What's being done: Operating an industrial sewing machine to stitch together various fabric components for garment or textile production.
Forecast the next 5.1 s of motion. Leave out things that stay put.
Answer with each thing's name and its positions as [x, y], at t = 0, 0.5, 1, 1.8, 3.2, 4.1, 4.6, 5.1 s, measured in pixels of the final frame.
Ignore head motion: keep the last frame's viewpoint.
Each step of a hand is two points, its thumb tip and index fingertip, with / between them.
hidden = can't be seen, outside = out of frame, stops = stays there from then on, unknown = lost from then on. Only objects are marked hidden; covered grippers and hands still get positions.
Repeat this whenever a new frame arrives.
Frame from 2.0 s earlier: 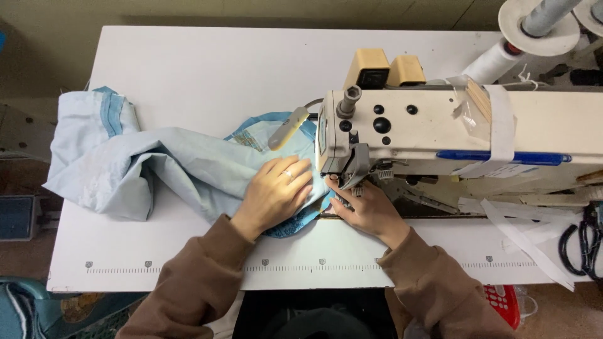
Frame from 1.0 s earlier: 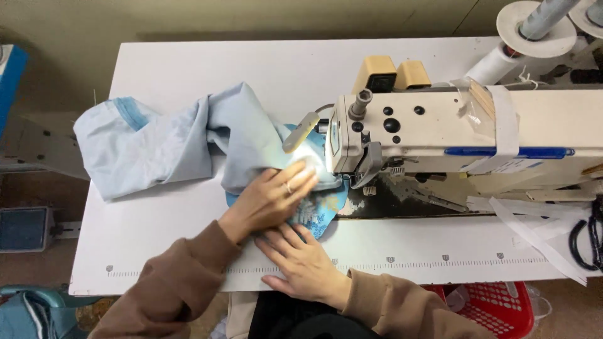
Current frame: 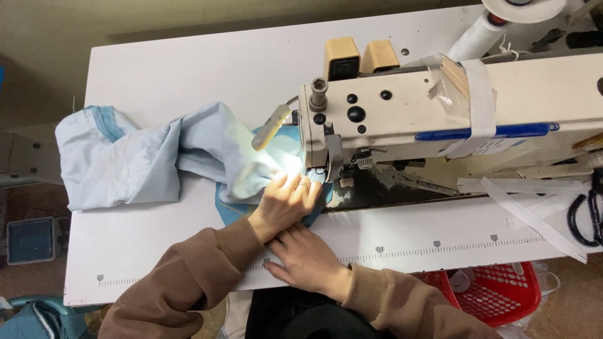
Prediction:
light blue garment with teal trim: [200, 155] [206, 158] [207, 154] [192, 162] [193, 159] [191, 159] [192, 157] [194, 180]
left hand: [309, 178]/[305, 197] [322, 188]/[318, 195] [316, 192]/[313, 196] [315, 210]/[315, 193] [311, 191]/[309, 189] [290, 179]/[298, 176] [304, 187]/[305, 190] [313, 197]/[312, 187]
right hand: [265, 265]/[271, 244] [266, 265]/[271, 244] [266, 263]/[265, 238] [340, 183]/[320, 178] [323, 189]/[313, 182] [275, 246]/[275, 224] [286, 256]/[277, 229] [326, 191]/[319, 185]

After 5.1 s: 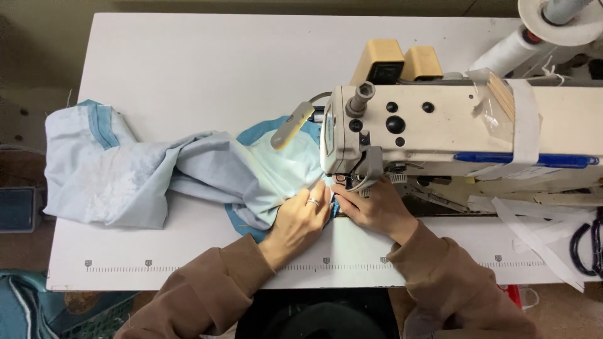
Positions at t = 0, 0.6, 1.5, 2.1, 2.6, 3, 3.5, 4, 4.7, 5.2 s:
light blue garment with teal trim: [203, 171] [198, 166] [204, 169] [200, 175] [193, 118] [215, 97] [214, 106] [215, 107] [215, 103] [219, 101]
left hand: [326, 201]/[326, 191] [316, 188]/[320, 179] [324, 197]/[325, 197] [265, 228]/[273, 188] [86, 54]/[109, 64] [224, 204]/[238, 201] [221, 211]/[236, 209] [224, 211]/[239, 211] [310, 188]/[313, 188] [314, 186]/[316, 184]
right hand: [339, 196]/[333, 189] [333, 212]/[329, 201] [334, 199]/[335, 194] [338, 218]/[334, 216] [287, 245]/[285, 225] [265, 267]/[264, 238] [285, 200]/[286, 199] [293, 220]/[295, 218] [305, 222]/[300, 217] [309, 231]/[305, 221]

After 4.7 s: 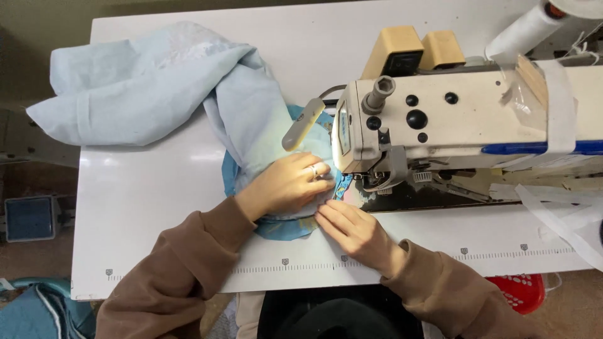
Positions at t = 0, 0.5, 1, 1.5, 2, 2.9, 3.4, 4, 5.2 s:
light blue garment with teal trim: [221, 105] [226, 103] [228, 101] [225, 100] [221, 100] [225, 103] [227, 106] [228, 104] [210, 129]
left hand: [323, 186]/[327, 186] [329, 185]/[331, 183] [328, 184]/[330, 184] [329, 192]/[324, 189] [326, 193]/[331, 169] [321, 169]/[315, 172] [311, 164]/[305, 156] [299, 144]/[299, 161] [332, 176]/[334, 174]
right hand: [321, 223]/[316, 218] [325, 232]/[321, 221] [311, 244]/[309, 234] [336, 201]/[327, 194] [338, 210]/[334, 202] [343, 199]/[335, 195] [345, 195]/[335, 193] [344, 195]/[340, 197] [348, 185]/[337, 181]

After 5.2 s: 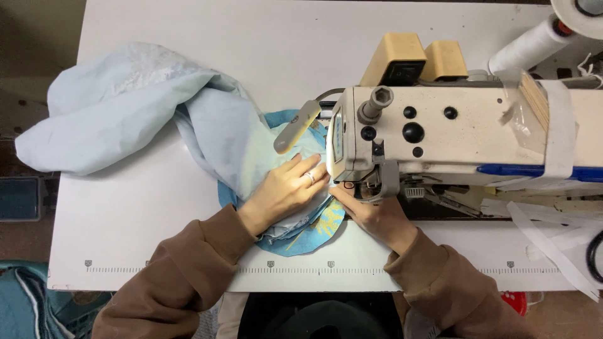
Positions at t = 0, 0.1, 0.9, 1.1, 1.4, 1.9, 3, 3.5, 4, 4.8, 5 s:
light blue garment with teal trim: [200, 122] [199, 128] [193, 160] [192, 160] [193, 158] [188, 152] [194, 167] [192, 172] [192, 167] [189, 174] [188, 168]
left hand: [324, 179]/[326, 176] [324, 178]/[327, 174] [283, 256]/[283, 239] [281, 256]/[278, 242] [282, 253]/[272, 250] [325, 197]/[321, 196] [296, 248]/[291, 225] [279, 233]/[287, 228] [283, 224]/[286, 222] [328, 223]/[327, 220] [321, 198]/[320, 197]
right hand: [339, 190]/[328, 185] [342, 193]/[333, 186] [346, 186]/[321, 184] [347, 188]/[330, 185] [344, 191]/[328, 191] [338, 213]/[331, 209] [339, 197]/[319, 192] [346, 186]/[332, 188] [320, 211]/[316, 194] [341, 215]/[335, 208] [339, 214]/[334, 207]

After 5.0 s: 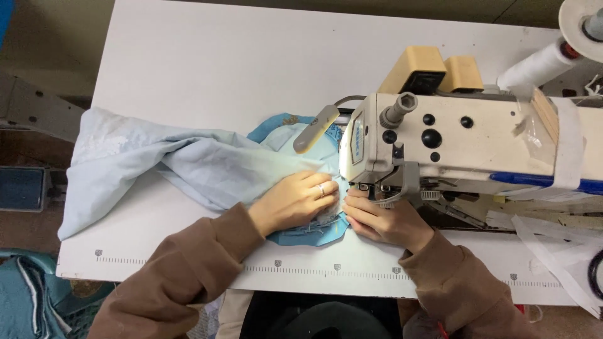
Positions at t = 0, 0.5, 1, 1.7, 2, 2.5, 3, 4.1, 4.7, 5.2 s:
light blue garment with teal trim: [207, 165] [207, 172] [210, 170] [209, 172] [211, 169] [210, 174] [208, 165] [218, 172] [220, 172] [216, 174]
left hand: [333, 200]/[332, 199] [332, 186]/[341, 177] [321, 237]/[320, 218] [316, 232]/[318, 213] [317, 226]/[318, 205] [318, 220]/[320, 211] [328, 201]/[337, 192] [329, 206]/[324, 205] [335, 216]/[341, 196] [341, 217]/[346, 199]
right hand: [350, 217]/[345, 210] [354, 198]/[351, 188] [357, 206]/[353, 202] [337, 202]/[331, 196] [341, 194]/[342, 194] [350, 202]/[349, 204] [355, 201]/[349, 197] [343, 223]/[343, 206] [344, 225]/[346, 207] [345, 219]/[341, 202]

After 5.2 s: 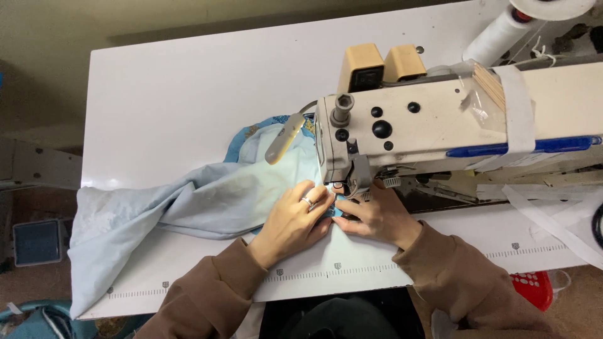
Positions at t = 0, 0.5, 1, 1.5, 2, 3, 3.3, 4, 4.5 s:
light blue garment with teal trim: [203, 198] [202, 204] [212, 214] [204, 164] [204, 199] [203, 198] [201, 199] [205, 206] [197, 200]
left hand: [330, 218]/[332, 199] [336, 217]/[332, 191] [195, 216]/[218, 210] [312, 212]/[311, 203] [311, 214]/[313, 227] [323, 192]/[322, 174] [324, 195]/[324, 198] [321, 180]/[319, 180] [312, 207]/[309, 198]
right hand: [334, 219]/[328, 203] [338, 206]/[333, 195] [331, 219]/[329, 207] [330, 216]/[329, 212] [334, 219]/[327, 210] [340, 206]/[328, 196] [335, 218]/[328, 207] [337, 206]/[324, 191] [358, 195]/[355, 195]

